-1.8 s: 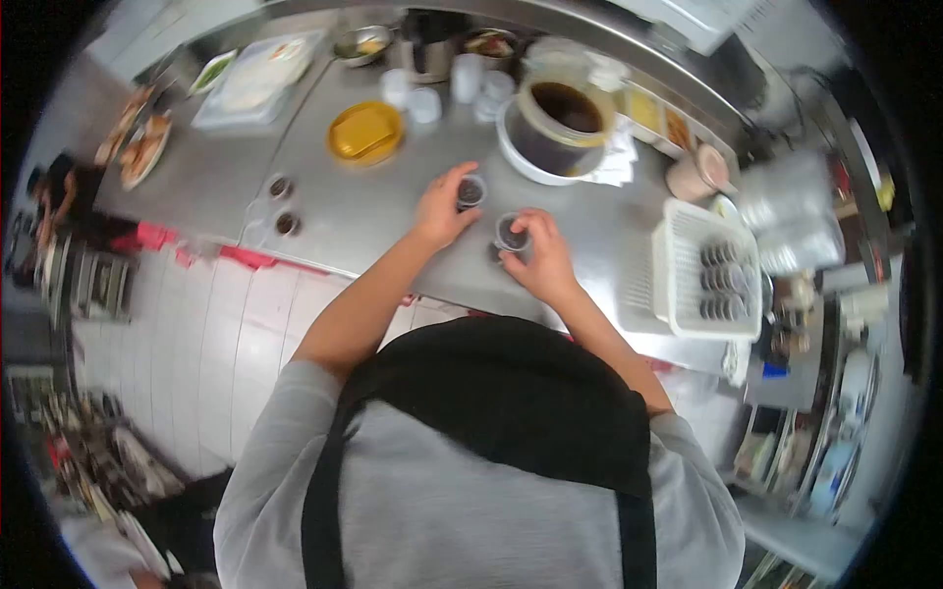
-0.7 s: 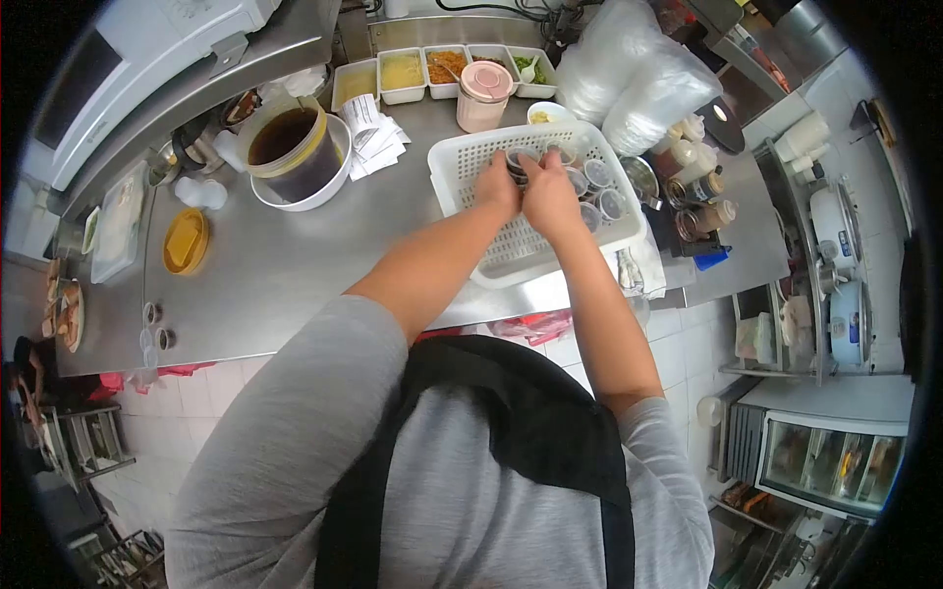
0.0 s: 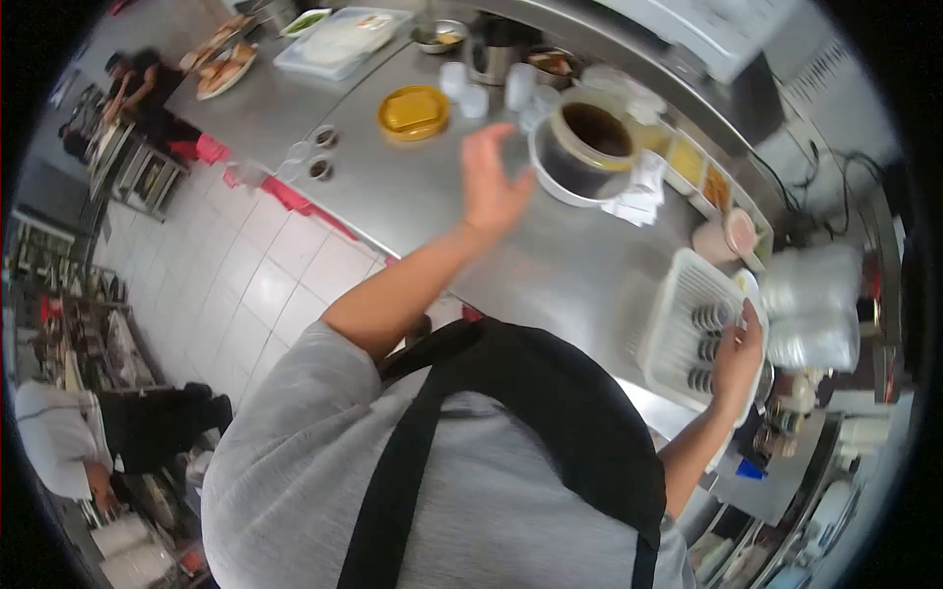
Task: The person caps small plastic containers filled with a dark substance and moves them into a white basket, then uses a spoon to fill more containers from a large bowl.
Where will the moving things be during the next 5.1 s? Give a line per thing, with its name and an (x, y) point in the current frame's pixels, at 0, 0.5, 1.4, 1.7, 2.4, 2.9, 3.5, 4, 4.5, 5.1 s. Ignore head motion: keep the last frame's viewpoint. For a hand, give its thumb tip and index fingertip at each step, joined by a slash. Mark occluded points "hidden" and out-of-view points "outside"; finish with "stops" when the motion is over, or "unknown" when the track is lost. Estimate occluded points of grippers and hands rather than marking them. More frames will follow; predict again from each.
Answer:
small plastic cup of dark sauce: (320, 169) (318, 170) (465, 212) (475, 215) (484, 219) (488, 221) hidden hidden hidden hidden
small plastic cup of dark sauce: (324, 138) (324, 138) (324, 138) (324, 138) (324, 138) (324, 138) (324, 138) (327, 139) (335, 147) (341, 167)
left hand: (527, 176)/(505, 132) (328, 177)/(277, 166) (440, 218)/(464, 168) (469, 232)/(477, 174) (475, 222)/(483, 184) (478, 216)/(483, 185) (288, 166)/(286, 162) (317, 138)/(310, 130) (327, 147)/(329, 127) (333, 168)/(341, 147)
right hand: (728, 325)/(743, 299) (421, 199)/(418, 170) (477, 227)/(484, 212) (506, 224)/(507, 214) (488, 219)/(487, 210) (486, 221)/(497, 201) (331, 151)/(332, 124) (329, 135)/(332, 128) (338, 146)/(339, 139) (341, 162)/(348, 165)

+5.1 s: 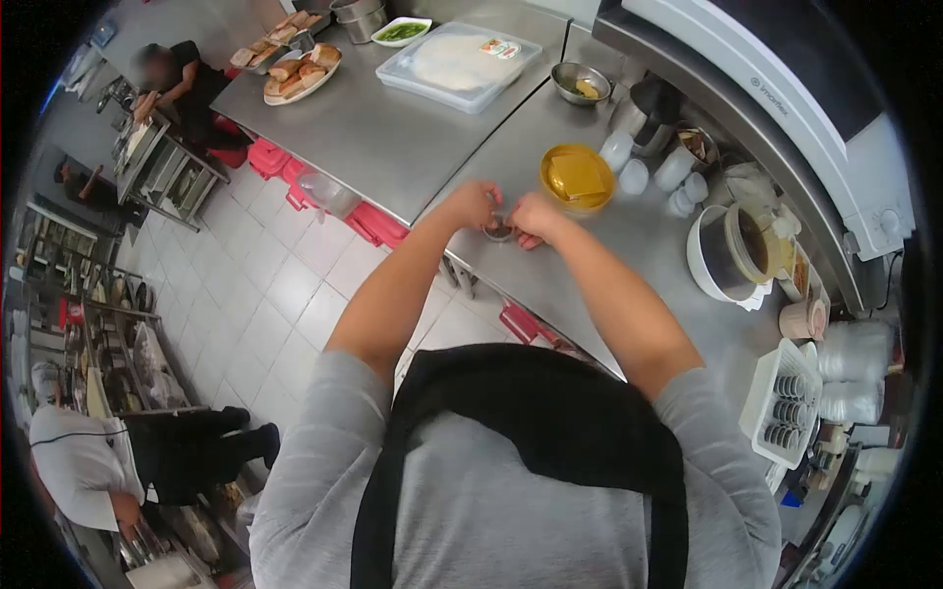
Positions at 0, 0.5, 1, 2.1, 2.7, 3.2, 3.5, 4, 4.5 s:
small plastic cup of dark sauce: (498, 228) (503, 229) (507, 231) (746, 352) stops
stack of clear plastic cups: (622, 159) (622, 159) (622, 159) (622, 159) (622, 159) (619, 153) (636, 183) (629, 308) (657, 323)
left hand: (492, 230)/(499, 205) (497, 238)/(498, 200) (515, 240)/(506, 205) (737, 365)/(764, 350) (743, 388)/(775, 361) (630, 178)/(635, 135) (642, 184)/(658, 161) (632, 325)/(630, 292) (670, 327)/(672, 307)
right hand: (505, 226)/(512, 230) (505, 225)/(504, 218) (667, 260)/(668, 262) (767, 419)/(771, 407) (817, 445)/(823, 435) (815, 433)/(821, 423) (802, 426)/(811, 414) (642, 336)/(664, 292) (671, 355)/(697, 318)

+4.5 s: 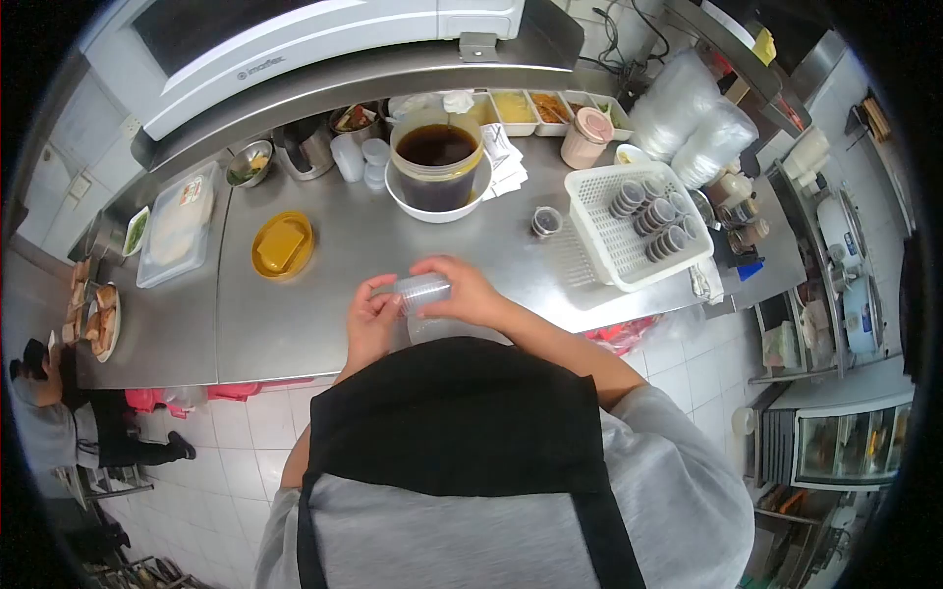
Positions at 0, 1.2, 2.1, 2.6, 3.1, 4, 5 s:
stack of clear plastic cups: (420, 290) (481, 261) (503, 254) (496, 259) (490, 261) (473, 276) (507, 271)
left hand: (400, 297)/(390, 279) (457, 259)/(452, 261) (405, 247)/(395, 242) (449, 263)/(443, 259) (433, 249)/(425, 240) (445, 275)/(442, 275) (480, 271)/(473, 270)
right hand: (423, 316)/(415, 267) (474, 280)/(478, 242) (492, 269)/(501, 236) (480, 278)/(489, 243) (475, 278)/(484, 241) (456, 292)/(462, 262) (493, 283)/(499, 250)

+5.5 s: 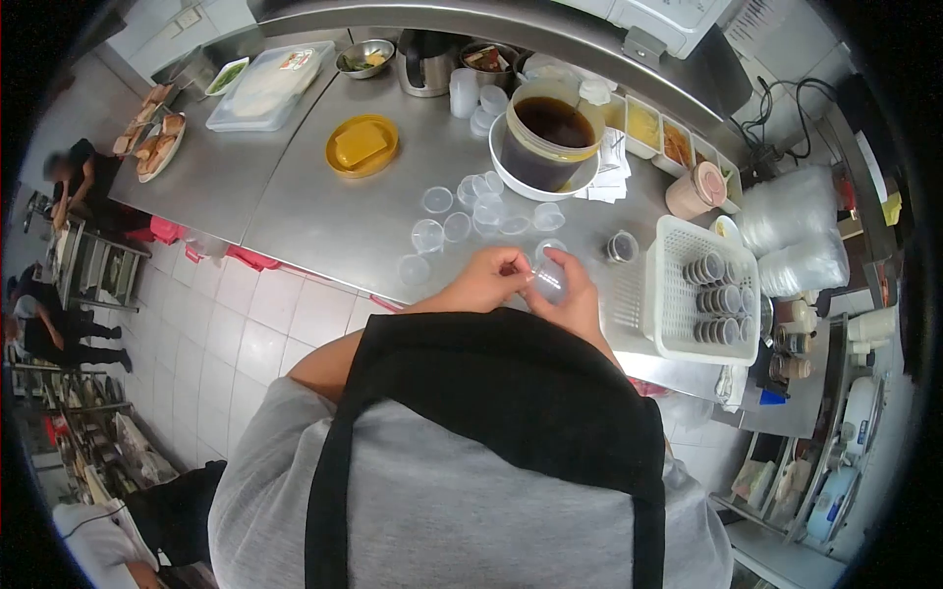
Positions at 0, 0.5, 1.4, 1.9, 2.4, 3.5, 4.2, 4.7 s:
stack of clear plastic cups: (547, 280) (545, 279) (530, 252) (508, 258) (522, 260) (515, 255) (494, 274) hidden
left hand: (532, 280)/(526, 279) (528, 281)/(525, 271) (478, 223)/(471, 211) (490, 263)/(486, 265) (421, 212)/(413, 204) (431, 202)/(422, 189) (450, 270)/(448, 267) (333, 160)/(324, 150)
right hand: (527, 291)/(549, 253) (526, 289)/(543, 251) (510, 264)/(523, 225) (494, 275)/(504, 236) (500, 275)/(512, 236) (494, 275)/(511, 230) (487, 291)/(491, 250) (554, 242)/(561, 212)

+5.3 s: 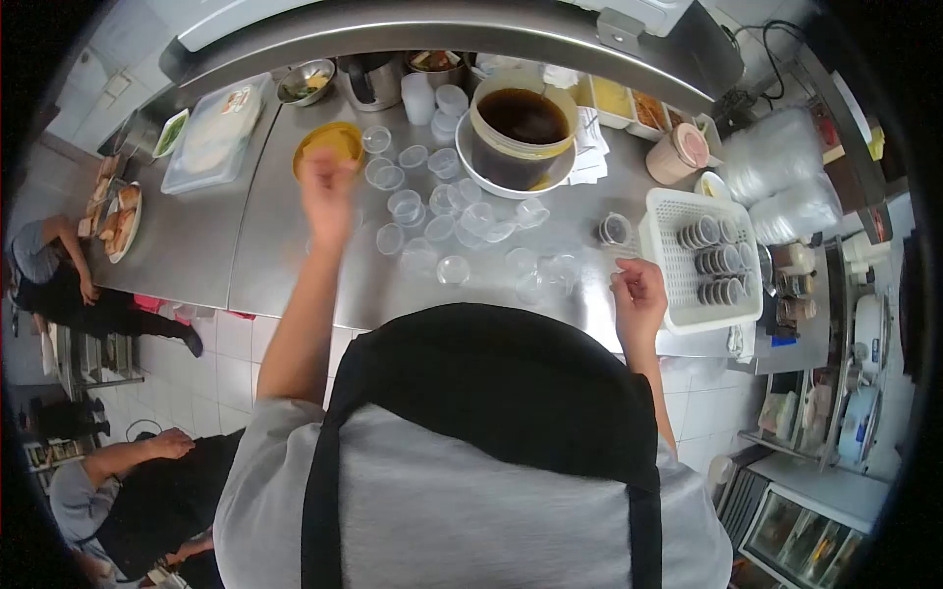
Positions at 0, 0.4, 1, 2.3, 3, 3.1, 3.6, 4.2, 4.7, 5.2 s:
empty clear plastic cup with lid: (321, 250) (321, 250) (321, 250) (321, 250) (321, 250) (321, 250) (321, 250) (321, 250) (321, 250) (261, 253)
left hand: (350, 166)/(331, 151) (545, 303)/(552, 288) (498, 295)/(513, 281) (503, 316)/(515, 306) (384, 266)/(332, 214) (382, 268)/(333, 215) (409, 260)/(379, 210) (416, 253)/(413, 222) (386, 310)/(366, 287) (258, 271)/(237, 269)
right hand: (615, 278)/(619, 265) (577, 289)/(570, 258) (612, 236)/(617, 221) (520, 259)/(513, 227) (386, 242)/(378, 205) (397, 246)/(392, 218) (565, 177)/(566, 162) (556, 194)/(565, 180) (546, 270)/(565, 259) (561, 299)/(546, 298)

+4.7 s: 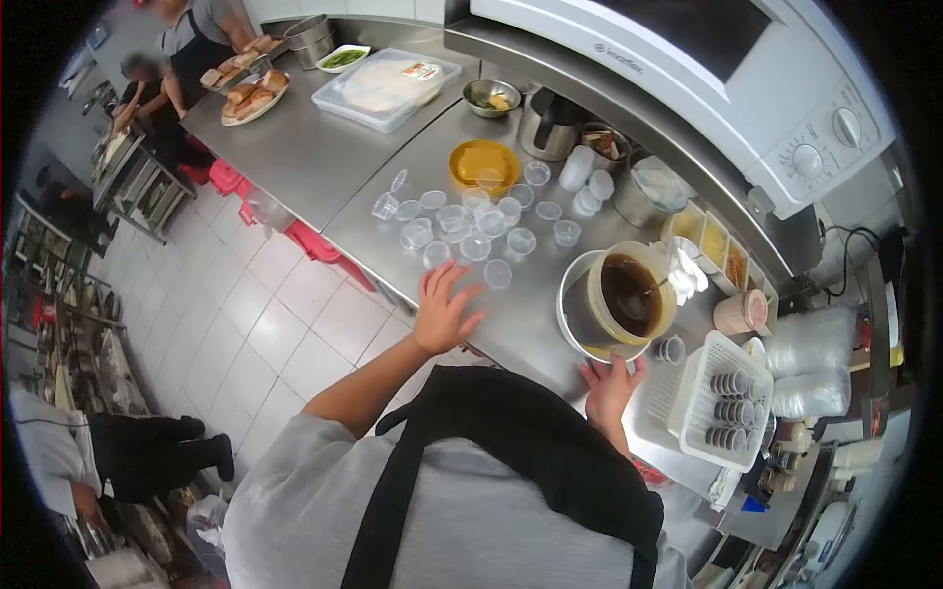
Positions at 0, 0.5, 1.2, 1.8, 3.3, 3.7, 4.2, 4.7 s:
metal spoon with napkin-wrapped handle: (660, 284) (660, 284) (670, 284) (659, 283) (658, 304) (661, 306) (673, 310) (705, 299)
empty clear plastic cup with lid: (385, 208) (382, 208) (377, 222) (402, 232) (416, 329) (431, 290) (489, 252) (614, 282)
left hand: (480, 317)/(479, 289) (379, 219)/(359, 205) (381, 234)/(379, 222) (413, 247)/(413, 234) (413, 350)/(436, 330) (428, 318)/(441, 279) (487, 287)/(496, 228) (606, 305)/(634, 238)
right hand: (617, 352)/(631, 352) (617, 380)/(601, 376) (677, 295)/(684, 279) (671, 289)/(674, 275) (657, 290)/(668, 284) (679, 290)/(696, 298) (710, 302)/(711, 314) (748, 304)/(744, 310)

